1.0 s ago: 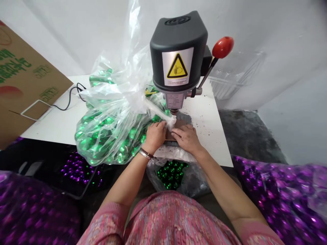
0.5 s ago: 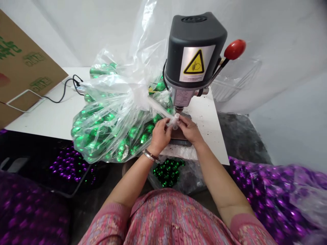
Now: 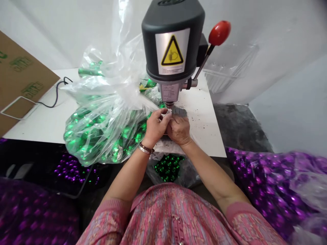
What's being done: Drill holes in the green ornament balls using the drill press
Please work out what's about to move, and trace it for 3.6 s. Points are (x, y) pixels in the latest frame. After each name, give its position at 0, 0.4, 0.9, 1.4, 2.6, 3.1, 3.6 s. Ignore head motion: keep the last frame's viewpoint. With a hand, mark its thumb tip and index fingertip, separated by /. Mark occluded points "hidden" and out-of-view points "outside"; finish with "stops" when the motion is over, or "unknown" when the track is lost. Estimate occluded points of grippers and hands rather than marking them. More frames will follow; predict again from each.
clear plastic bag of green ornament balls: (110, 121) (110, 119) (110, 117) (113, 118) (108, 118) (120, 117) (125, 119)
left hand: (167, 115)/(167, 111) (168, 111)/(168, 111) (157, 118)/(160, 116) (162, 116)/(165, 113) (162, 112)/(163, 108) (168, 110)/(166, 111) (171, 109)/(167, 108)
right hand: (167, 121)/(168, 123) (172, 115)/(169, 114) (169, 116)/(164, 113) (167, 116)/(167, 113) (173, 115)/(170, 110) (169, 111)/(167, 110) (171, 111)/(167, 110)

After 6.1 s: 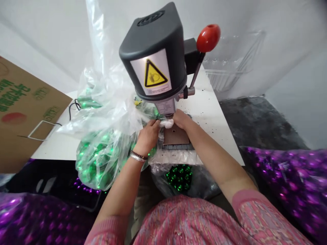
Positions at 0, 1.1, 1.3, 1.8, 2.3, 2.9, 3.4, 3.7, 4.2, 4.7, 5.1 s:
clear plastic bag of green ornament balls: (110, 140) (118, 137) (116, 136) (113, 137) stops
left hand: (158, 128)/(161, 124) (168, 141)/(168, 131) (161, 133)/(167, 127) (166, 121)/(170, 120) (169, 120)/(173, 117) (168, 125)/(170, 122) (165, 119)/(169, 119) (166, 124)/(168, 122) (168, 124)/(168, 122) (168, 124)/(168, 118) (166, 132)/(161, 117)

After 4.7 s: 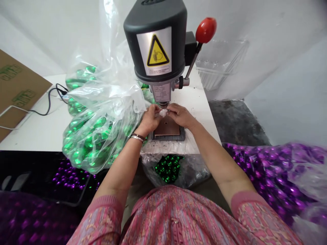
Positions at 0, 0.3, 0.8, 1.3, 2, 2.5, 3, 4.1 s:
clear plastic bag of green ornament balls: (104, 126) (104, 125) (103, 118) (107, 118) stops
left hand: (161, 116)/(161, 110) (158, 123)/(154, 108) (144, 100)/(149, 98) (158, 111)/(163, 112) (158, 114)/(161, 111) (163, 110)/(164, 110) (161, 115)/(162, 112) (164, 109)/(164, 107)
right hand: (167, 112)/(162, 107) (164, 113)/(161, 113) (168, 111)/(163, 109) (164, 119)/(169, 121) (163, 119)/(162, 120) (169, 113)/(166, 111) (165, 111)/(165, 113) (163, 113)/(158, 111)

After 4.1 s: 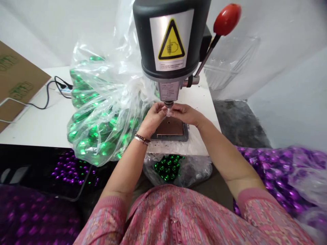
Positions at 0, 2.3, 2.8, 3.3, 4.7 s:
clear plastic bag of green ornament balls: (107, 117) (107, 114) (92, 107) (92, 106) (100, 119)
twisted white plastic scrap: (169, 112) (166, 113) (160, 113) (161, 116) (167, 112)
left hand: (168, 108)/(168, 106) (159, 120)/(160, 108) (143, 110)/(149, 108) (150, 113)/(150, 116) (155, 116)/(158, 111)
right hand: (167, 113)/(161, 110) (162, 116)/(162, 116) (150, 117)/(150, 111) (151, 124)/(149, 119) (160, 117)/(158, 113)

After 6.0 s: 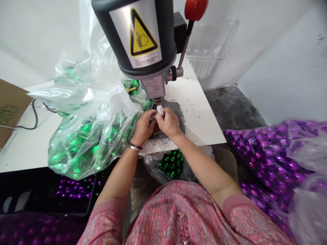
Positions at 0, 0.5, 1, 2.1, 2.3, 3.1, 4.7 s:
left hand: (153, 121)/(156, 114) (157, 113)/(160, 113) (155, 114)/(159, 111) (158, 117)/(161, 115) (158, 117)/(160, 119) (160, 118)/(158, 111) (158, 109)/(158, 113)

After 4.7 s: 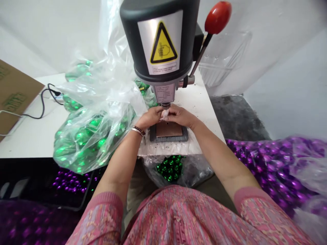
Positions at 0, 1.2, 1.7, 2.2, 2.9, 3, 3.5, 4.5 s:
left hand: (164, 111)/(163, 115) (160, 120)/(163, 116) (162, 117)/(163, 117) (163, 113)/(163, 118) (165, 120)/(165, 123) (166, 120)/(164, 125) (162, 122)/(165, 116) (166, 113)/(167, 116)
right hand: (163, 117)/(162, 117) (163, 114)/(164, 114) (166, 118)/(163, 109) (166, 115)/(167, 118) (165, 120)/(169, 121) (165, 119)/(169, 118) (162, 119)/(165, 123) (167, 112)/(165, 114)

